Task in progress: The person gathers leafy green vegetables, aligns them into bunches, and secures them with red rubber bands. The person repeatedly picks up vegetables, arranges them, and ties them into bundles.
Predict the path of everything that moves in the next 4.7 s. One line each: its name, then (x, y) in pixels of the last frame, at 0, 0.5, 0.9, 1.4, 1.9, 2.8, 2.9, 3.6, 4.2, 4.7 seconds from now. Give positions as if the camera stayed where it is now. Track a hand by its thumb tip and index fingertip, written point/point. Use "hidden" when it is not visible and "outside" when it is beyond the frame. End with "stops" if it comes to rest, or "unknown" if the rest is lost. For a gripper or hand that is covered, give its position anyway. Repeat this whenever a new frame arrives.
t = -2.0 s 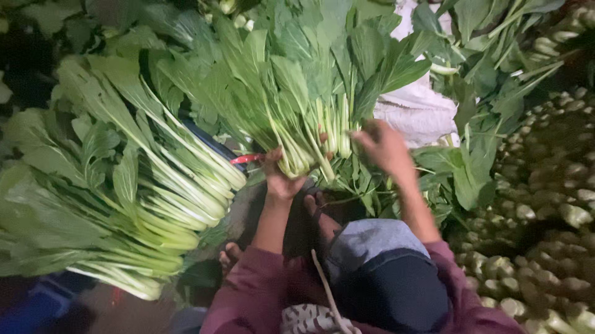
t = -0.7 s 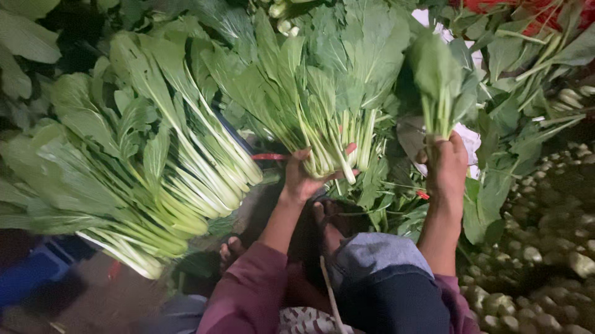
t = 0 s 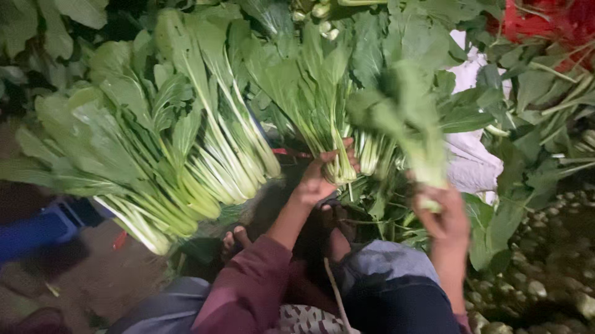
bunch of broad-leaf mustard greens: (307, 104) (319, 118) (309, 112) (303, 114) (337, 99) (363, 89) (342, 91) (149, 149) (117, 161) (134, 160)
left hand: (332, 154)/(351, 142) (320, 172)/(341, 163) (309, 160)/(337, 145) (321, 166)/(337, 153) (343, 175)/(351, 153) (364, 104)/(362, 90) (336, 99)/(331, 80) (161, 194)/(149, 186) (182, 194)/(174, 166) (172, 210)/(148, 177)
right hand: (427, 189)/(417, 167) (367, 170)/(365, 157) (381, 160)/(388, 145) (482, 172)/(509, 155) (357, 173)/(369, 145) (357, 158)/(351, 126) (338, 144)/(336, 121) (207, 199)/(214, 167) (227, 278)/(224, 272) (353, 182)/(350, 174)

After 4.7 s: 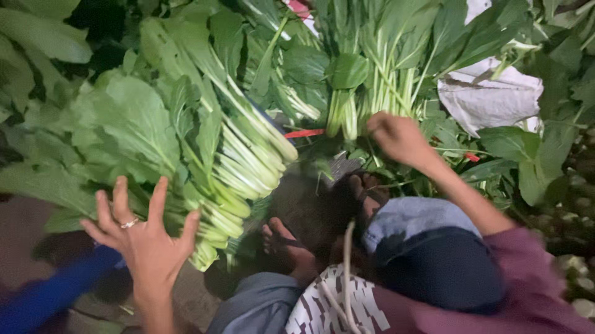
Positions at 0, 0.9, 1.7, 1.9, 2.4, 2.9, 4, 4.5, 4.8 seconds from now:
bunch of leafy mustard greens: (390, 60) (376, 64) (386, 66) (386, 74) (379, 58) (393, 60) (475, 25) (319, 97) (319, 97)
left hand: (199, 207)/(168, 181) (326, 106)/(318, 106) (364, 121)/(356, 117) (327, 101)/(318, 102) (371, 120)/(368, 112) (387, 117)/(383, 114) (352, 137)/(355, 104) (346, 154)/(363, 135) (333, 155)/(354, 141)
right hand: (373, 138)/(368, 131) (374, 93)/(384, 99) (384, 122)/(410, 101) (375, 128)/(402, 101) (385, 116)/(397, 97) (408, 113)/(401, 100) (455, 118)/(436, 83) (377, 130)/(382, 114) (371, 127)/(383, 103)

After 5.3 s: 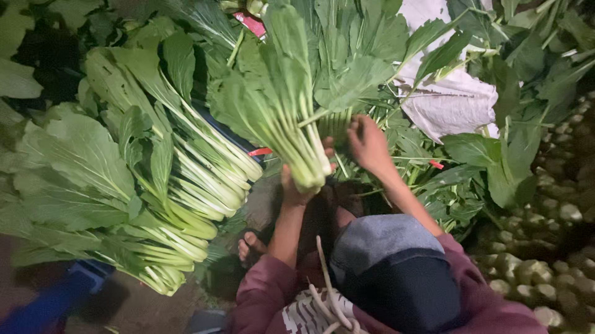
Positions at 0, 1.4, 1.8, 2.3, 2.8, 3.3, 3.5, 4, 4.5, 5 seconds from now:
bunch of leafy mustard greens: (279, 111) (262, 103) (292, 104) (314, 86) (345, 62) (258, 68) (140, 121) (101, 184) (109, 188) (109, 188)
left hand: (284, 163)/(309, 137) (275, 152)/(303, 127) (313, 161)/(331, 148) (321, 165)/(334, 155) (336, 125)/(335, 111) (256, 141)/(225, 140) (177, 189)/(174, 191) (199, 192)/(200, 179) (218, 176)/(218, 164) (211, 186)/(212, 169)
right hand: (346, 131)/(352, 121) (451, 95)/(436, 71) (331, 150)/(337, 115) (356, 157)/(348, 142) (371, 128)/(368, 115) (310, 158)/(300, 135) (222, 186)/(211, 163) (200, 220)/(193, 199) (299, 195)/(299, 192) (304, 137)/(326, 124)

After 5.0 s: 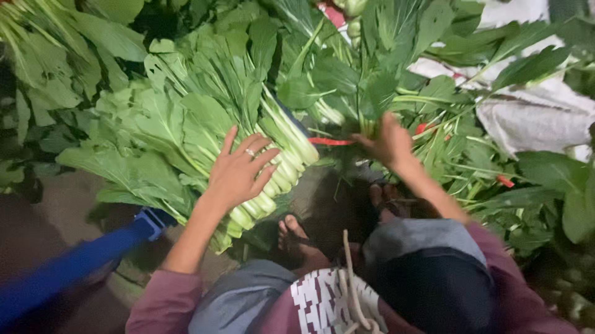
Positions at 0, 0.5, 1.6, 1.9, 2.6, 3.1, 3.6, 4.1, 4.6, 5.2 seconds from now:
small handful of mustard greens: (377, 83) (412, 70) (185, 160) stops
bunch of long-stemmed mustard greens: hidden hidden (412, 20) (404, 26) outside (486, 105) (488, 100) (456, 98) (461, 89) (421, 90)
left hand: (272, 167)/(275, 151) (243, 154)/(236, 127) (284, 120)/(278, 96) (358, 8)/(336, 20) (390, 7)/(381, 30) (454, 136)/(438, 141) (449, 152)/(436, 132) (412, 167)/(430, 153) (398, 145)/(421, 140) (417, 154)/(430, 148)
right hand: (365, 135)/(390, 125) (416, 129)/(390, 109) (394, 49)/(400, 33) (359, 145)/(352, 127) (419, 2)/(395, 5) (442, 148)/(425, 144) (473, 168)/(484, 147) (470, 161)/(483, 135) (467, 156)/(477, 123) (436, 142)/(451, 125)

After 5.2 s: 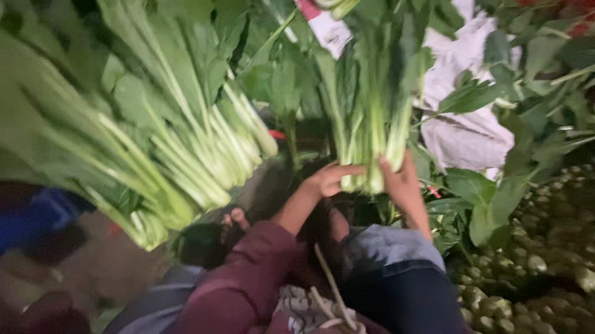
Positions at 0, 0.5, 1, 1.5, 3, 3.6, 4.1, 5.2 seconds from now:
bunch of long-stemmed mustard greens: (372, 107) (384, 61) (71, 48) (99, 136) (84, 111) (77, 167) (77, 167) hidden
left hand: (362, 165)/(373, 160) (370, 109)/(386, 71) (111, 154)/(106, 118) (136, 171)/(120, 161) (164, 153)/(107, 130) (92, 206)/(53, 197) (12, 177)/outside outside
right hand: (379, 157)/(392, 143) (387, 117)/(385, 99) (164, 164)/(164, 118) (184, 210)/(167, 167) (318, 108)/(310, 93) (224, 201)/(215, 168) (347, 63)/(338, 62) unknown

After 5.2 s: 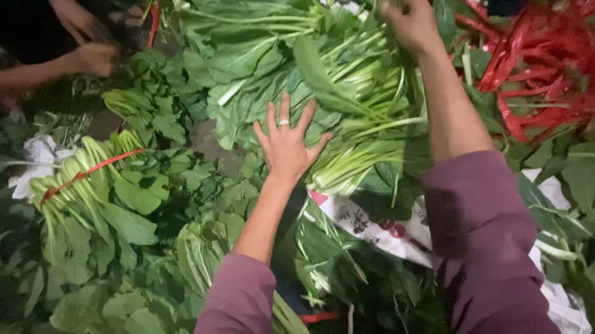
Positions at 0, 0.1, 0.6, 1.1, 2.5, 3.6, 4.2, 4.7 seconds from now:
bunch of pale-stemmed mustard greens: hidden hidden hidden (302, 229) (330, 191) (311, 248) (331, 132) (333, 185)
left hand: (331, 134)/(314, 100) (330, 134)/(311, 101) (343, 149)/(346, 142) (327, 239)/(343, 235) (344, 257)/(349, 249) (346, 290)/(341, 264) (367, 151)/(368, 140) (383, 240)/(374, 223)

